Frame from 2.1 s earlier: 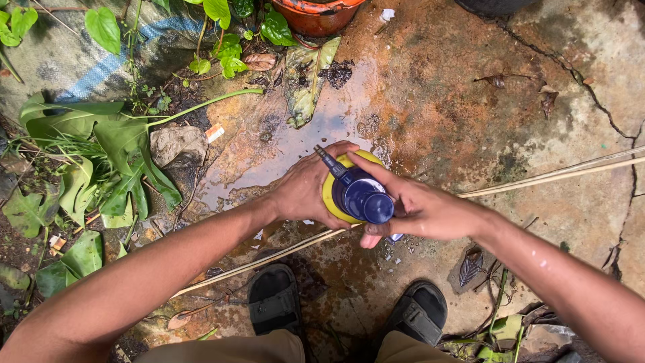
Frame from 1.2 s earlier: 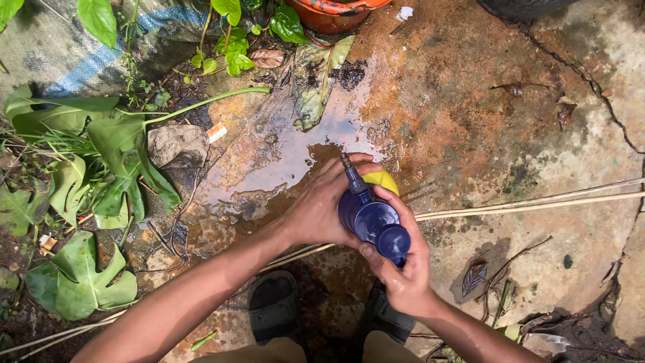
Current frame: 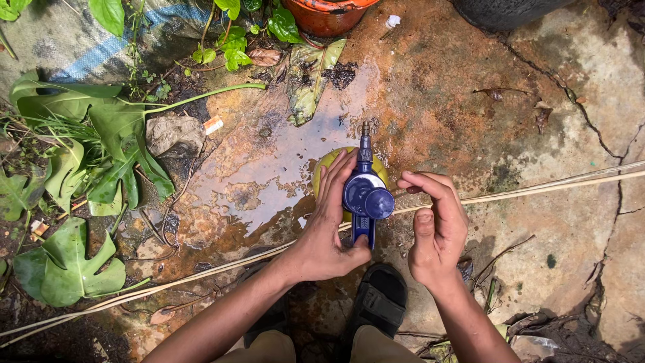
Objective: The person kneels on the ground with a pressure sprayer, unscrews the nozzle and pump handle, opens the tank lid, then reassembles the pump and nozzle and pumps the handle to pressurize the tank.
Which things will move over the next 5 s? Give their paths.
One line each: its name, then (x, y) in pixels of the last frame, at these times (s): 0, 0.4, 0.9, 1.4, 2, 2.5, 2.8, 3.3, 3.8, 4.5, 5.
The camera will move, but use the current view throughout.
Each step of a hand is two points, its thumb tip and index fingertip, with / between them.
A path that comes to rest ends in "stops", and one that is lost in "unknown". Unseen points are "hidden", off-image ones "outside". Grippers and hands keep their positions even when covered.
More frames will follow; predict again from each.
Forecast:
left hand: (363, 242)/(354, 155) (371, 240)/(349, 155) (384, 242)/(359, 159) (376, 252)/(365, 170) (374, 254)/(368, 171) (374, 254)/(368, 174) (373, 248)/(360, 166) (372, 247)/(359, 170) (368, 248)/(356, 169) (368, 255)/(360, 174) (372, 254)/(363, 175)
right hand: (422, 210)/(411, 177) (378, 236)/(386, 211) (375, 246)/(381, 225) (380, 160)/(356, 182) (385, 167)/(341, 184) (433, 190)/(384, 211) (369, 185)/(356, 187) (357, 196)/(346, 192) (336, 181)/(326, 183) (426, 217)/(402, 232) (411, 193)/(412, 229)

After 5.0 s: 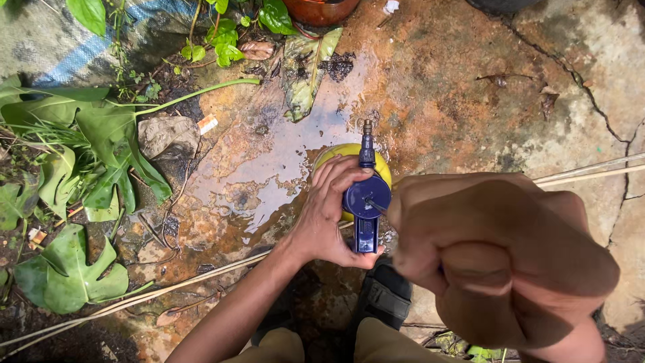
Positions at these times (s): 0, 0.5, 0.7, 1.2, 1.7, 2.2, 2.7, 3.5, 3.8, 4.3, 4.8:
yellow pressure sprayer with blue pump head: (361, 188) (359, 188) (353, 182) (357, 181) (353, 184) (353, 181) (355, 184) (360, 202) (357, 197) stops
left hand: (376, 251)/(365, 173) (376, 249)/(362, 169) (376, 250)/(354, 165) (372, 250)/(355, 165) (373, 244)/(355, 161) (373, 244)/(356, 158) (376, 239)/(355, 151) (377, 249)/(373, 182) (376, 273)/(373, 212) (381, 267)/(378, 203) (387, 258)/(379, 195)
right hand: (420, 207)/(423, 246) (410, 226)/(414, 240) (360, 193)/(353, 197) (368, 193)/(354, 202) (354, 183)/(343, 197) (345, 172)/(335, 198) (372, 174)/(357, 199) (404, 319)/(403, 358) (375, 270)/(366, 278) outside (380, 226)/(369, 217)

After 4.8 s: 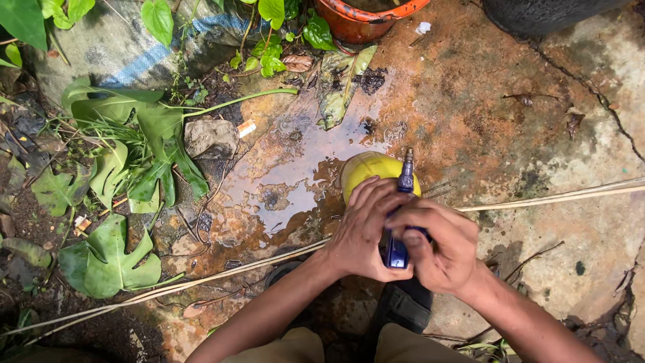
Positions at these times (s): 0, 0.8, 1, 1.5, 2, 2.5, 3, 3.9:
left hand: (412, 264)/(408, 201) (391, 257)/(401, 195) (392, 260)/(399, 195) (397, 270)/(401, 197) (390, 277)/(402, 200) (413, 269)/(406, 196) (408, 260)/(403, 195) (404, 267)/(404, 198)
right hand: (411, 230)/(399, 221) (387, 262)/(380, 253) (390, 266)/(381, 253) (420, 272)/(426, 233) (417, 265)/(415, 221) (388, 256)/(398, 219) outside/(499, 335) (446, 293)/(437, 297)

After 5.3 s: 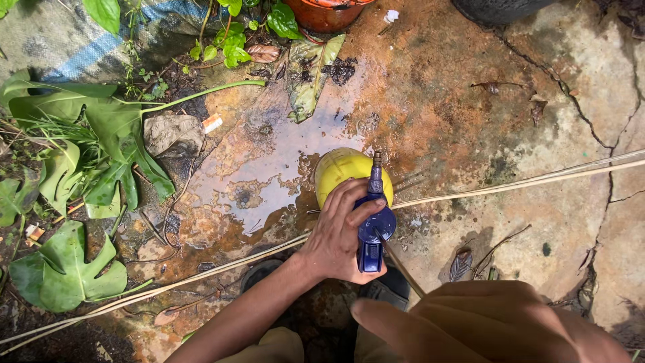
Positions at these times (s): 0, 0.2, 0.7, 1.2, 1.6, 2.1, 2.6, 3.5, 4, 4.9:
yellow pressure sprayer with blue pump head: (365, 202) (357, 191) (365, 200) (355, 191) (360, 194) (363, 194) (362, 195) (363, 198) (364, 196) (364, 201)
left hand: (385, 265)/(378, 203) (381, 264)/(380, 195) (385, 267)/(379, 195) (386, 260)/(378, 184) (387, 259)/(376, 189) (387, 246)/(367, 179) (376, 251)/(366, 181) (378, 257)/(371, 186) (383, 256)/(371, 184) (383, 258)/(373, 194)
right hand: (378, 361)/(366, 306) (350, 256)/(324, 224) (379, 321)/(357, 299) (362, 221)/(321, 193) (375, 283)/(317, 254) (384, 242)/(389, 222) (365, 252)/(359, 236) (369, 248)/(359, 245) (373, 250)/(358, 240) (372, 257)/(365, 259)

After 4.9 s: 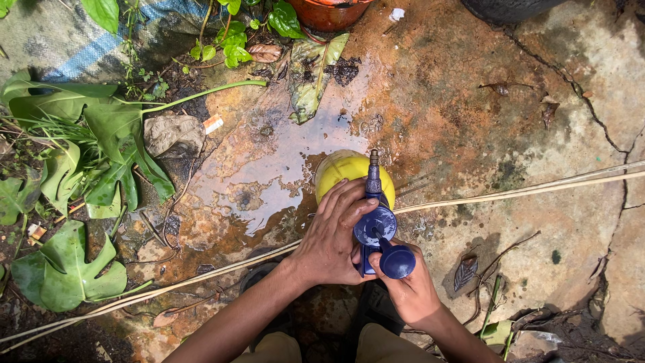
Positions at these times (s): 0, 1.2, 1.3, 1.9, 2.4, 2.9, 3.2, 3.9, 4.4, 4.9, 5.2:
yellow pressure sprayer with blue pump head: (366, 206) (363, 193) (364, 196) (368, 215) (363, 205) (365, 201) (366, 199) (368, 140) (355, 143) (354, 139) (356, 133)
left hand: (385, 265)/(375, 200) (378, 248)/(367, 173) (378, 247)/(368, 175) (380, 258)/(373, 199) (383, 268)/(365, 202) (390, 264)/(371, 188) (391, 261)/(367, 188) (407, 197)/(366, 116) (384, 213)/(357, 151) (392, 199)/(363, 140) (389, 214)/(371, 141)
right hand: (373, 263)/(366, 264) (413, 232)/(397, 230) (406, 235)/(392, 233) (416, 342)/(438, 357) (371, 265)/(383, 269) (427, 326)/(433, 321) (383, 266)/(390, 267) (366, 133)/(382, 147) (346, 144)/(340, 126) (350, 118)/(335, 145) (380, 146)/(340, 153)

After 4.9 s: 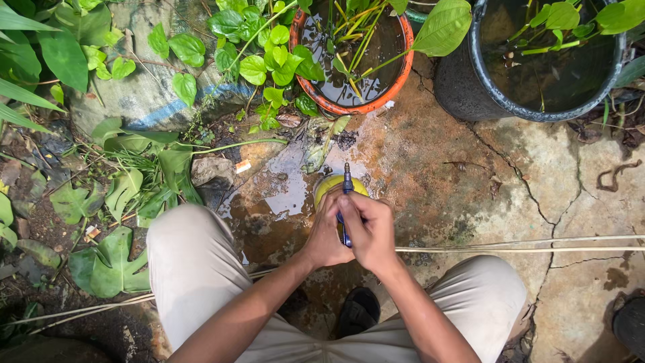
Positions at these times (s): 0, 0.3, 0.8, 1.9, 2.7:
left hand: (367, 241)/(352, 194) (364, 253)/(356, 198) (355, 254)/(344, 193) (352, 258)/(348, 194) (352, 247)/(347, 191)
right hand: (340, 195)/(329, 208) (353, 221)/(330, 219) (331, 194)/(314, 193) (345, 190)/(338, 170) (304, 204)/(323, 150)

